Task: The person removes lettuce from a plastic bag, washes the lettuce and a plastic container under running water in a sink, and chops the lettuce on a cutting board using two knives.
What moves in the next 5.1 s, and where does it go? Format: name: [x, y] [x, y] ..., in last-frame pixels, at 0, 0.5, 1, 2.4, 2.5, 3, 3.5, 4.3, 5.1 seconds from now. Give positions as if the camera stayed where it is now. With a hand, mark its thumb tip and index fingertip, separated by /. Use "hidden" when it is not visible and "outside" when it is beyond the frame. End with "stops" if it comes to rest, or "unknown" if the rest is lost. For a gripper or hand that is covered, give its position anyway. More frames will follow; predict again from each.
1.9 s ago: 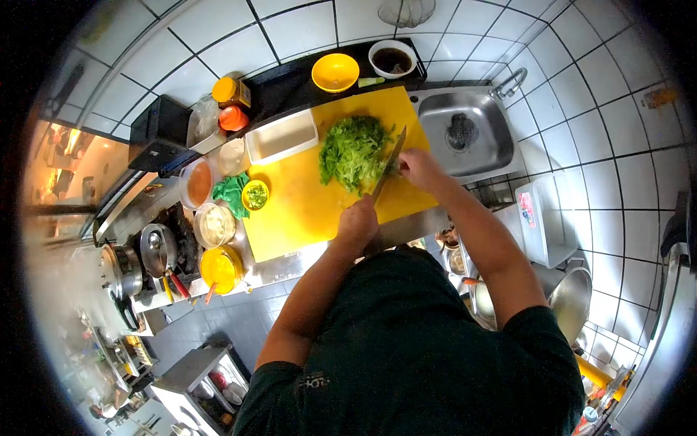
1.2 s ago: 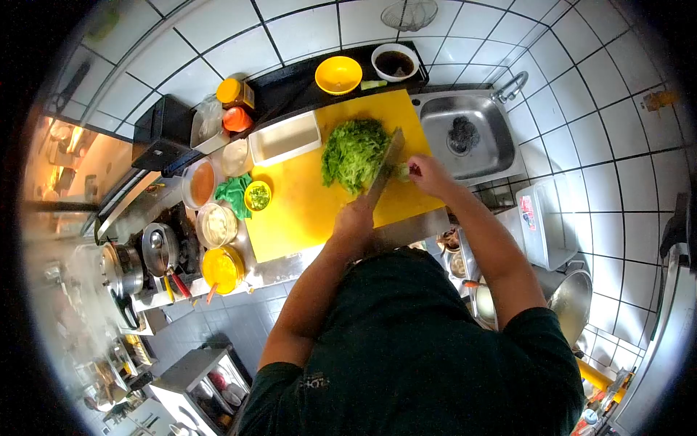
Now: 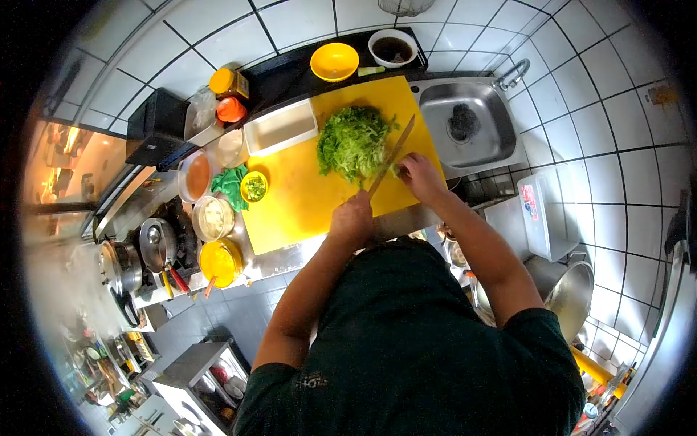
wide cleaver with wooden handle: [391, 157] [386, 162] [389, 159] [373, 177] [373, 176] [355, 206] [334, 206] [350, 222] [355, 210]
narrow dark-bladed cleaver: hidden hidden hidden hidden hidden hidden hidden [462, 373] [478, 266]
pale green lettuce stem end: [399, 170] [405, 170] [411, 167] [414, 366] [415, 367] hidden hidden hidden hidden
left hand: [366, 204]/[363, 203] [363, 205]/[358, 203] [362, 207]/[358, 205] [352, 217]/[346, 214] [351, 217]/[347, 215] [324, 256]/[328, 246] [297, 253]/[314, 236] [312, 263]/[329, 250] [325, 246]/[329, 232]
right hand: [405, 174]/[404, 165] [409, 174]/[411, 163] [416, 174]/[423, 164] [418, 371]/[415, 372] [418, 371]/[417, 375] [400, 366]/[403, 366] [444, 360]/[439, 355] [435, 382]/[435, 383] [443, 326]/[454, 321]

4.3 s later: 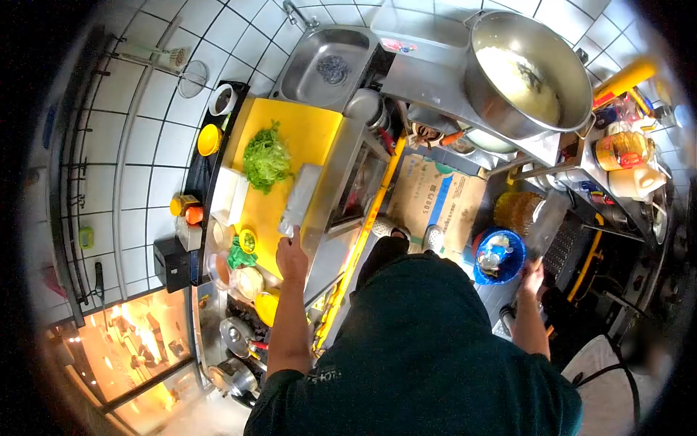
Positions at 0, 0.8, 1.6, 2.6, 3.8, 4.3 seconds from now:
wide cleaver with wooden handle: [300, 199] [290, 189] [277, 201] [285, 192] [297, 117] [287, 112]
narrow dark-bladed cleaver: [546, 226] [365, 123] [221, 283] [241, 231] [288, 185] [266, 162]
left hand: [295, 246]/[296, 227] [288, 227]/[279, 216] [252, 294]/[244, 292] [259, 262]/[254, 256] [276, 215]/[277, 211] [257, 194]/[257, 196]
right hand: [530, 259]/[531, 260] [403, 190]/[408, 177] [270, 253]/[273, 245] [280, 234]/[281, 235] [311, 154]/[314, 132] [316, 123]/[310, 111]

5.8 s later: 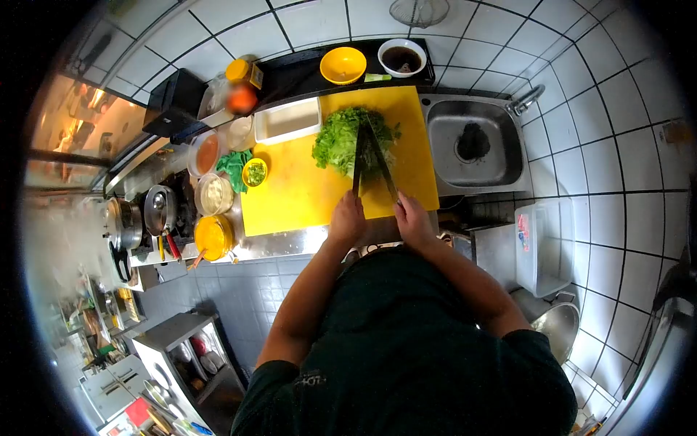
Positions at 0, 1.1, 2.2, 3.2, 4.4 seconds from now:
wide cleaver with wooden handle: [380, 159] [372, 172] [395, 154] [374, 165] [411, 150]
narrow dark-bladed cleaver: [358, 158] [330, 159] [369, 154] [330, 163] [333, 126]
left hand: [360, 199]/[355, 199] [335, 203]/[331, 206] [360, 195]/[356, 196] [332, 204]/[327, 204] [333, 165]/[326, 164]
right hand: [397, 205]/[400, 187] [384, 207]/[385, 191] [406, 202]/[410, 190] [390, 202]/[393, 189] [423, 194]/[426, 178]

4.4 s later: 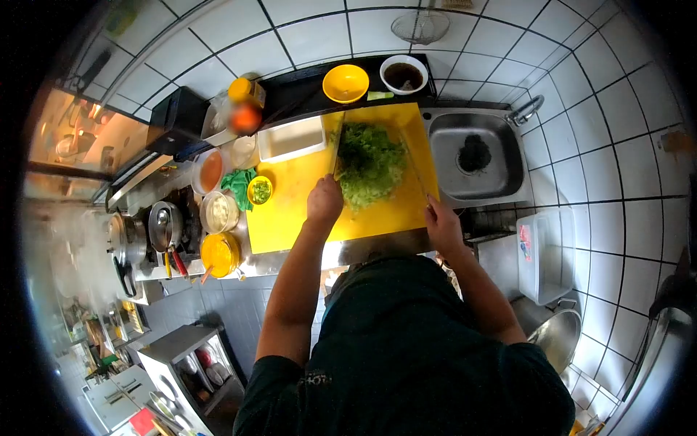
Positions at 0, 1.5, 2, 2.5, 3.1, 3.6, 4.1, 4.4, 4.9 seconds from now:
wide cleaver with wooden handle: [415, 168] [402, 168] [400, 159] [384, 168] [389, 170] [392, 162] [395, 163] [415, 161] [406, 161]
narrow dark-bladed cleaver: [338, 145] [361, 159] [373, 159] [357, 165] [336, 165] [347, 163] [365, 164] [382, 165] [380, 163]
left hand: [338, 184]/[331, 183] [362, 200]/[357, 202] [370, 200]/[364, 203] [358, 203]/[352, 206] [339, 202]/[334, 205] [346, 199]/[341, 204] [360, 202]/[354, 206] [377, 208]/[369, 208] [372, 205]/[365, 208]
right hand: [427, 211]/[430, 196] [415, 204]/[415, 192] [413, 210]/[415, 199] [400, 211]/[402, 198] [403, 212]/[406, 200] [408, 209]/[410, 198] [411, 208]/[415, 196] [421, 212]/[424, 200] [416, 210]/[419, 199]

